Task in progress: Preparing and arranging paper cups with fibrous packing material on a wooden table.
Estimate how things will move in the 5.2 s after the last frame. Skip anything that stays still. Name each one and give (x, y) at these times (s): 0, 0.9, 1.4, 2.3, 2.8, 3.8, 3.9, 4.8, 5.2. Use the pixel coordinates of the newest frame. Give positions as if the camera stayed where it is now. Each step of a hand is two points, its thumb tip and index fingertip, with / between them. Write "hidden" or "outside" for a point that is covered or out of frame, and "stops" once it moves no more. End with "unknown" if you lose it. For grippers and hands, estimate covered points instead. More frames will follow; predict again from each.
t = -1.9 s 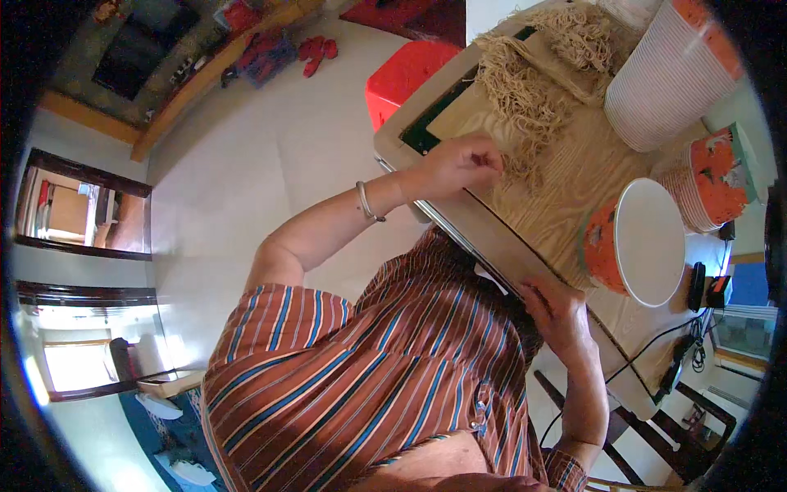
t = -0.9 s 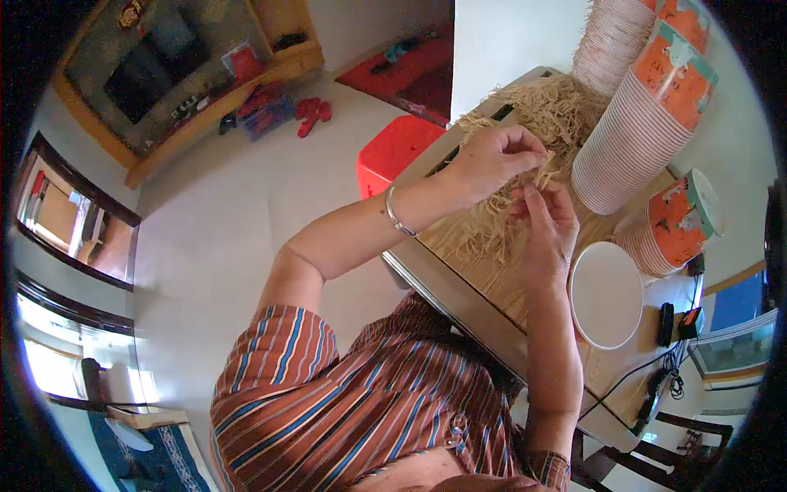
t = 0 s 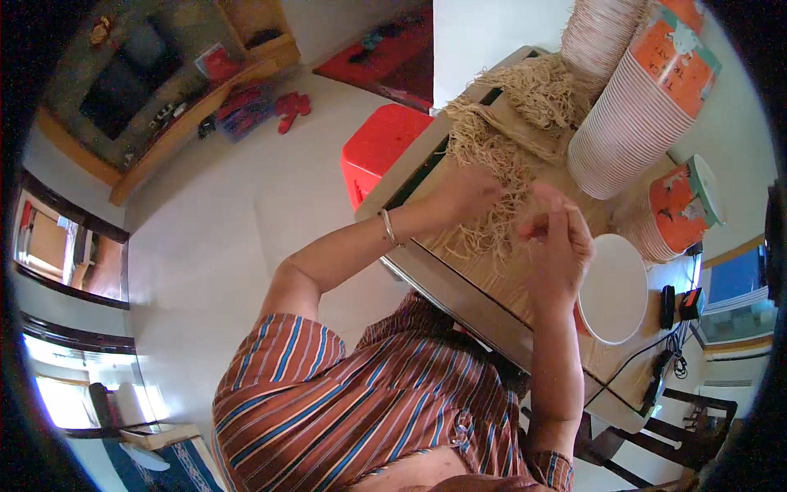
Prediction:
strand of tan twine: hidden hidden hidden (576, 205) (453, 85) (497, 87) (503, 73) (700, 264) (680, 266)
left hand: (499, 190)/(495, 188) (562, 239)/(529, 224) (564, 231)/(545, 224) (556, 164)/(551, 155) (431, 54)/(423, 55) (483, 38)/(477, 39) outside/(487, 8) (729, 244)/(727, 228) (692, 256)/(690, 245)
right hand: (555, 197)/(541, 192) (543, 245)/(540, 241) (560, 242)/(554, 237) (589, 257)/(588, 258) (542, 263)/(544, 260) (512, 228)/(515, 223) (548, 238)/(549, 230) (691, 263)/(701, 233) (681, 261)/(683, 259)

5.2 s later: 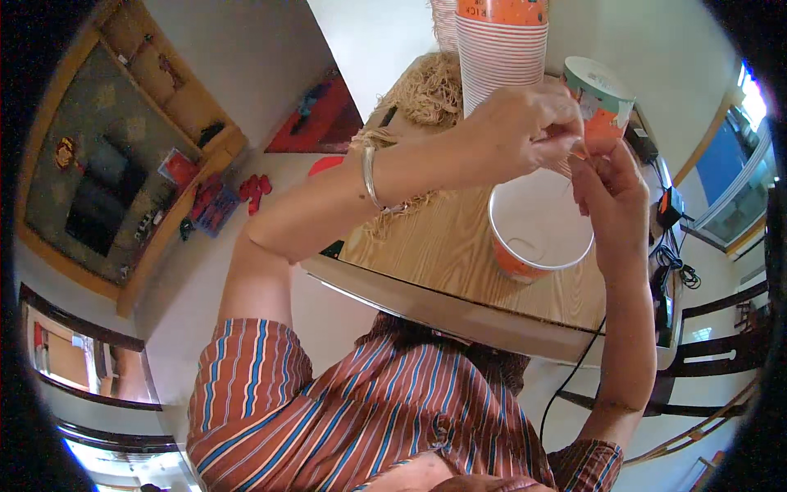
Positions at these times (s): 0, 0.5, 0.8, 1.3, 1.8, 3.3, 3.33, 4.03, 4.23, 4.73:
strand of tan twine: (573, 166) (531, 240) (527, 242) (525, 240) (522, 238) (518, 241) (517, 240) (516, 250) stops
left hand: (574, 146)/(568, 137) (529, 182)/(528, 175) (515, 151)/(509, 174) (536, 184)/(524, 200) (534, 188)/(527, 192) (486, 211)/(491, 200) (485, 214)/(491, 202) (483, 233)/(490, 220) stops
right hand: (574, 161)/(579, 157) (547, 194)/(548, 194) (548, 200)/(549, 198) (540, 202)/(541, 201) (543, 202)/(546, 196) (531, 236)/(536, 239) (529, 235)/(534, 239) (514, 233)/(519, 240) stops

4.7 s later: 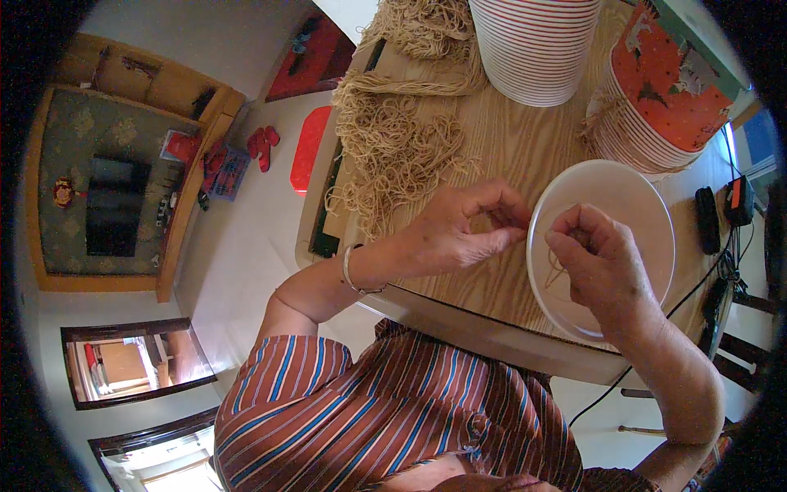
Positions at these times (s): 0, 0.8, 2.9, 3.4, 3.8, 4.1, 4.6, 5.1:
strand of tan twine: (552, 266) (547, 271) (564, 267) (572, 263) (568, 261) (566, 245) (562, 274) (560, 275)
left hand: (514, 238)/(521, 220) (517, 236)/(523, 222) (572, 238)/(563, 232) (570, 231)/(563, 219) (549, 231)/(559, 222) (541, 226)/(557, 215) (523, 231)/(538, 207) (526, 231)/(534, 211)
right hand: (551, 238)/(555, 245) (543, 237)/(545, 244) (582, 241)/(579, 248) (586, 240)/(593, 241) (576, 238)/(573, 245) (575, 238)/(569, 249) (564, 233)/(559, 247) (560, 231)/(552, 239)

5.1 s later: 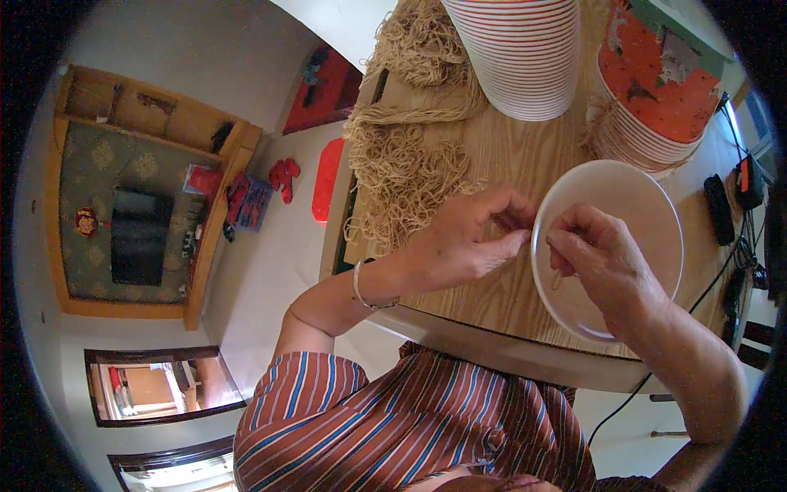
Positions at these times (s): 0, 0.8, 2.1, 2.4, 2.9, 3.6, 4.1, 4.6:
orange paper cup with white interior: (607, 251) (609, 248) (601, 245) (599, 245) (588, 244) (574, 237) (574, 218) (578, 226)
strand of tan twine: (557, 276) (555, 272) (525, 221) (506, 200) (541, 215) (548, 210) (553, 206) hidden
left hand: (522, 239)/(528, 219) (522, 238)/(530, 225) (504, 213)/(507, 212) (472, 185)/(478, 182) (545, 191)/(554, 181) (579, 185)/(577, 172) (550, 195)/(556, 179) (539, 247)/(541, 243)
right hand: (553, 235)/(548, 243) (548, 232)/(542, 239) (544, 239)/(540, 232) (543, 236)/(541, 238) (547, 240)/(547, 243) (552, 219)/(547, 192) (559, 192)/(568, 215) (556, 204)/(559, 226)

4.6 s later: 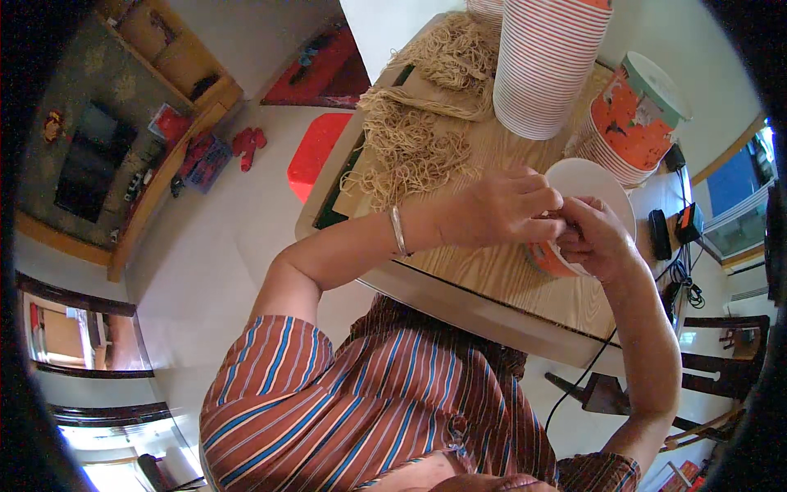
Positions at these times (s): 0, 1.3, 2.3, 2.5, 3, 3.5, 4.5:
orange paper cup with white interior: (579, 218) (577, 220) (578, 224) (578, 224) (581, 227) (581, 230) (583, 235)
left hand: (543, 231)/(548, 225) (541, 209)/(540, 206) (545, 216)/(544, 220) (544, 214)/(545, 221) (545, 225)/(547, 217) (547, 223)/(548, 215) (544, 210)/(551, 215)
right hand: (558, 201)/(559, 219) (553, 213)/(556, 213) (561, 216)/(559, 211) (560, 218)/(561, 212) (556, 214)/(561, 212) (557, 216)/(557, 222) (562, 212)/(569, 206)

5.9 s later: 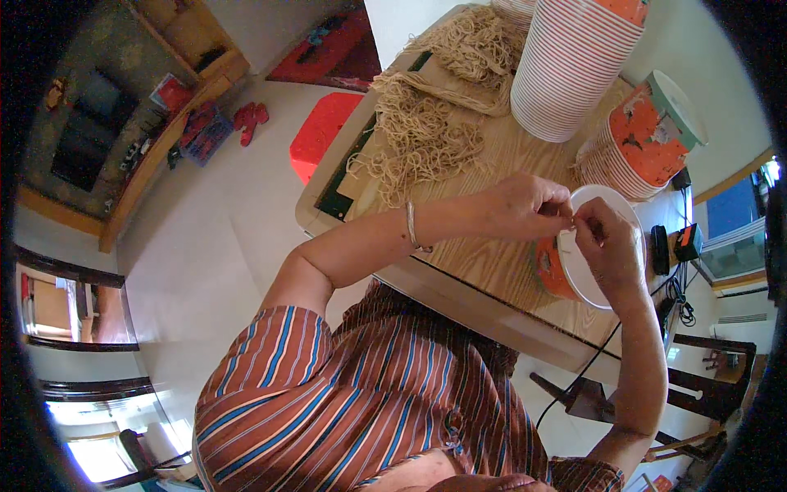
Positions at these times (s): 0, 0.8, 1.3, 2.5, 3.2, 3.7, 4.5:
right hand: (581, 223)/(585, 222) (576, 231)/(573, 233) (577, 224)/(577, 214) (587, 221)/(593, 219) (581, 223)/(587, 224) (579, 222)/(584, 222) (594, 231)/(602, 240)

